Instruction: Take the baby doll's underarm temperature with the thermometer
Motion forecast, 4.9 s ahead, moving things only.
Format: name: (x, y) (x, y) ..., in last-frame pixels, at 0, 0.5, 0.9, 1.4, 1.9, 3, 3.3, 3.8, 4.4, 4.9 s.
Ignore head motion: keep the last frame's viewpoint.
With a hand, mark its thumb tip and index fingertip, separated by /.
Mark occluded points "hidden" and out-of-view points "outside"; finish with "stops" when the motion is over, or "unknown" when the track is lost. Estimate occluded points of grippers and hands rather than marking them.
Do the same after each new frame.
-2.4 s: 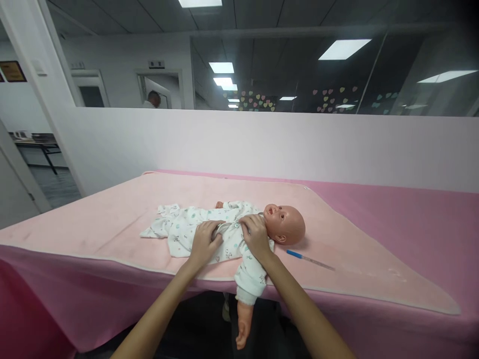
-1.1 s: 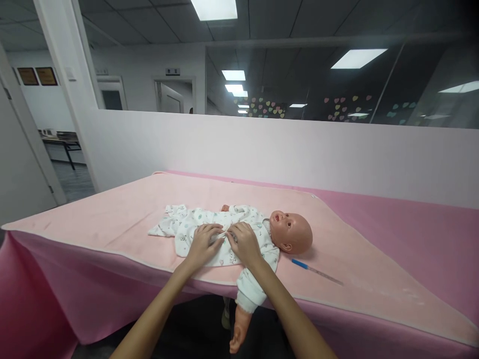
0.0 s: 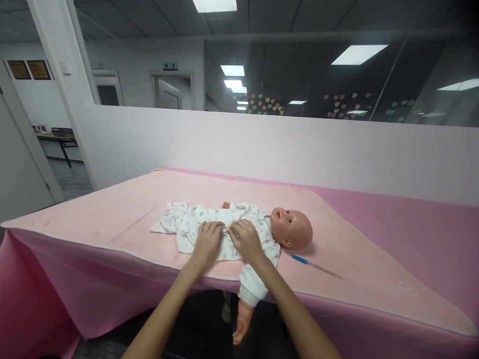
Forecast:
left hand: (221, 233)/(226, 231) (222, 235)/(227, 233) (222, 235)/(222, 241) (226, 235)/(227, 228) (226, 234)/(226, 233) (229, 235)/(230, 235) (228, 235)/(229, 233) (225, 233)/(226, 235) (226, 231)/(229, 229) (228, 232)/(229, 229)
right hand: (229, 230)/(229, 233) (230, 235)/(229, 235) (235, 230)/(234, 234) (233, 232)/(233, 235) (232, 230)/(231, 232) (233, 230)/(231, 233) (233, 230)/(232, 233) (233, 229)/(232, 233) (237, 227)/(233, 229) (241, 226)/(236, 227)

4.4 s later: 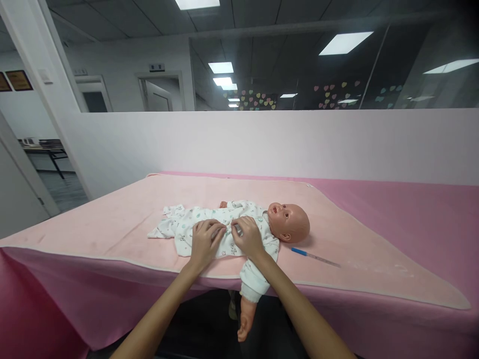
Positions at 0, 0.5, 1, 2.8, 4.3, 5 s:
thermometer with blue cap: (314, 257) (314, 257) (310, 256) (260, 202) hidden (313, 247)
left hand: (224, 230)/(227, 229) (226, 232)/(227, 228) (220, 228)/(220, 231) (219, 228)/(220, 231) (215, 225)/(216, 226) (213, 225)/(213, 224)
right hand: (235, 226)/(231, 228) (239, 225)/(234, 226) (310, 255)/(310, 250) (271, 166)/(258, 199) unknown

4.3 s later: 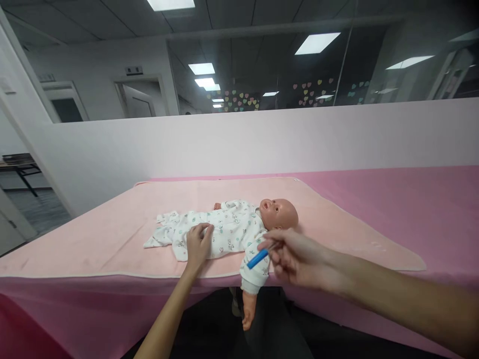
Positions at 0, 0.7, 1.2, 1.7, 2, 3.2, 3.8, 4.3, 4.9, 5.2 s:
left hand: (211, 229)/(212, 230) (208, 230)/(209, 228) (214, 229)/(218, 226) (249, 223)/(250, 218) (249, 221)/(251, 218) (234, 227)/(238, 224) (235, 225)/(238, 224) (235, 228)/(238, 225) (219, 233)/(223, 232) (218, 232)/(221, 233)

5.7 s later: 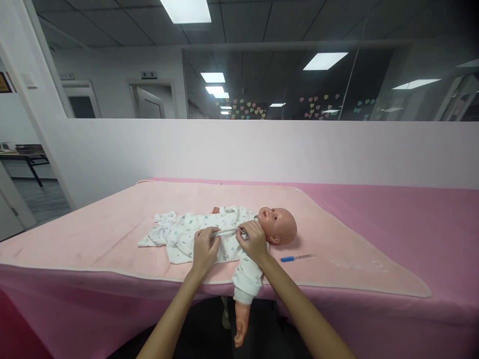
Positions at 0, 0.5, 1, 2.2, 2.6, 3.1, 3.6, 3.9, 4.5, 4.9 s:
thermometer with blue cap: (297, 257) (297, 257) (293, 258) (249, 207) hidden hidden hidden hidden hidden hidden
left hand: (217, 237)/(221, 233) (214, 235)/(219, 234) (230, 218)/(236, 214) (240, 196)/(238, 196) (240, 204)/(240, 204) (205, 222)/(209, 219) (234, 208)/(230, 208) (233, 209)/(225, 209) stops
right hand: (241, 230)/(239, 233) (241, 230)/(239, 233) (285, 249)/(279, 244) (253, 204)/(252, 205) (245, 210)/(246, 205) (259, 215)/(258, 220) (280, 207)/(276, 209) (280, 206)/(277, 208) (288, 212)/(272, 213) (288, 212)/(272, 213)

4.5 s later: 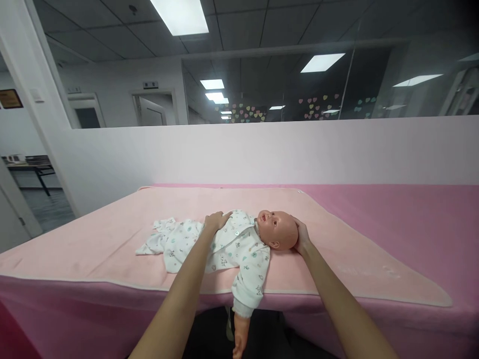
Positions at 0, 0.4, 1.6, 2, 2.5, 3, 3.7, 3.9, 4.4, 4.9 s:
left hand: (232, 212)/(225, 217) (233, 212)/(225, 217) (232, 211)/(225, 216) (233, 212)/(225, 217) (233, 212)/(225, 217) (233, 212)/(226, 216) (233, 212)/(225, 216) (233, 212)/(225, 216) (231, 212)/(227, 212) (249, 217)/(244, 224)
right hand: (289, 216)/(274, 216) (290, 215)/(273, 216) (291, 214)/(274, 216) (290, 215)/(274, 216) (289, 215)/(274, 216) (290, 216)/(276, 216) (295, 216)/(282, 215) (300, 216)/(287, 213) (290, 215)/(276, 216) (291, 213)/(278, 215)

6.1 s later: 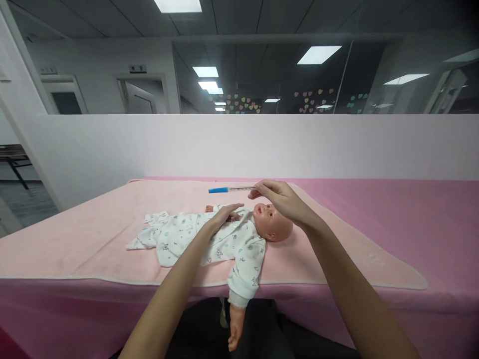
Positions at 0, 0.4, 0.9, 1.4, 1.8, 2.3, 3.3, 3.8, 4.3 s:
thermometer with blue cap: (233, 188) (231, 195) (292, 255) stops
left hand: (241, 205)/(245, 207) (253, 223)/(251, 218) (246, 215)/(248, 214) (231, 204)/(231, 201) (241, 214)/(244, 211) (244, 217)/(245, 214) (244, 219)/(247, 216) (243, 219)/(245, 213) (237, 227)/(244, 215)
right hand: (259, 185)/(254, 196) (259, 193)/(251, 200) (313, 258)/(307, 258) (243, 220)/(242, 217) (249, 223)/(242, 216) (247, 222)/(242, 218) (250, 220)/(246, 217) (250, 220)/(243, 218) (244, 222)/(242, 219)

